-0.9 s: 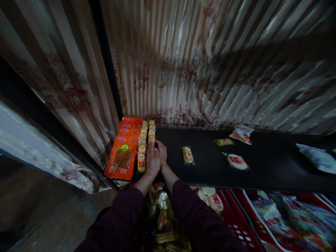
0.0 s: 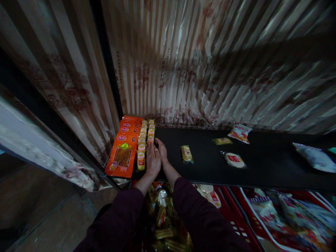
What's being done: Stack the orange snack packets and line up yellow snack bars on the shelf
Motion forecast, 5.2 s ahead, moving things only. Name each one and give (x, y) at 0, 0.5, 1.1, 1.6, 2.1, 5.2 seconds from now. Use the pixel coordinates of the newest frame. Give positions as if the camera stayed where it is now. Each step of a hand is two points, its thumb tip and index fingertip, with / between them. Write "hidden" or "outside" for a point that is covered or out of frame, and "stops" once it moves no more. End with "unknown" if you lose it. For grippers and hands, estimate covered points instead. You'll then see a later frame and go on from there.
left hand: (156, 149)/(153, 143) (159, 158)/(158, 151) (170, 215)/(171, 200) (160, 219)/(164, 216) (161, 215)/(164, 215) (159, 211)/(160, 206)
right hand: (154, 146)/(154, 139) (159, 155)/(156, 148) (170, 205)/(161, 193) (165, 218)/(159, 210) (175, 224)/(169, 218) (167, 209)/(170, 204)

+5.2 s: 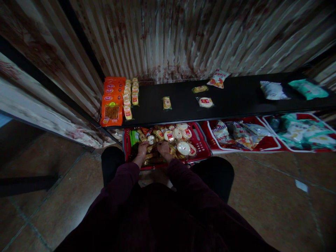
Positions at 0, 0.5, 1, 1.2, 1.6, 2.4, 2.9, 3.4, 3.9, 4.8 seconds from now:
yellow snack bar with red label: hidden hidden (151, 146) (151, 144) (151, 143) (153, 140) (154, 136) (154, 132) stops
left hand: (149, 145)/(150, 142) (148, 142)/(149, 141) (149, 143)/(149, 141) (148, 141)/(148, 140) (150, 138)/(150, 137) (151, 139)/(149, 135) (150, 134)/(150, 133) stops
right hand: (156, 144)/(158, 142) (158, 144)/(158, 143) (154, 148)/(154, 146) (155, 149)/(154, 149) (154, 147)/(154, 149) (156, 144)/(155, 146) (157, 139)/(155, 136) (156, 136)/(156, 132) stops

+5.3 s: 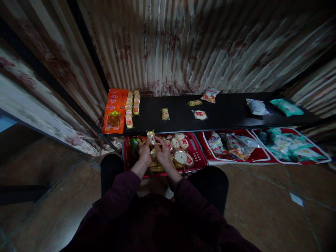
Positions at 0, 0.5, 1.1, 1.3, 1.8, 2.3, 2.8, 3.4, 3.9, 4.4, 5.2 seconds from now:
yellow snack bar with red label: (151, 138) (149, 133) (146, 129) (145, 129) (147, 127) (146, 126) (145, 123) (143, 117) (142, 115) (140, 112) (137, 112)
left hand: (150, 139)/(150, 139) (147, 137)/(147, 137) (147, 132)/(145, 131) (146, 131)/(145, 131) (143, 132)/(144, 130) (143, 132)/(145, 128) (143, 131)/(142, 127) (140, 126)/(141, 120) (139, 124)/(140, 119) (140, 122)/(140, 116) (140, 120)/(139, 116)
right hand: (156, 143)/(154, 138) (151, 139)/(150, 135) (152, 134)/(148, 129) (152, 134)/(147, 128) (146, 133)/(148, 128) (148, 131)/(149, 128) (148, 126)/(147, 124) (146, 120)/(145, 119) (144, 119)/(144, 117) (143, 116)/(142, 114) (141, 115)/(140, 113)

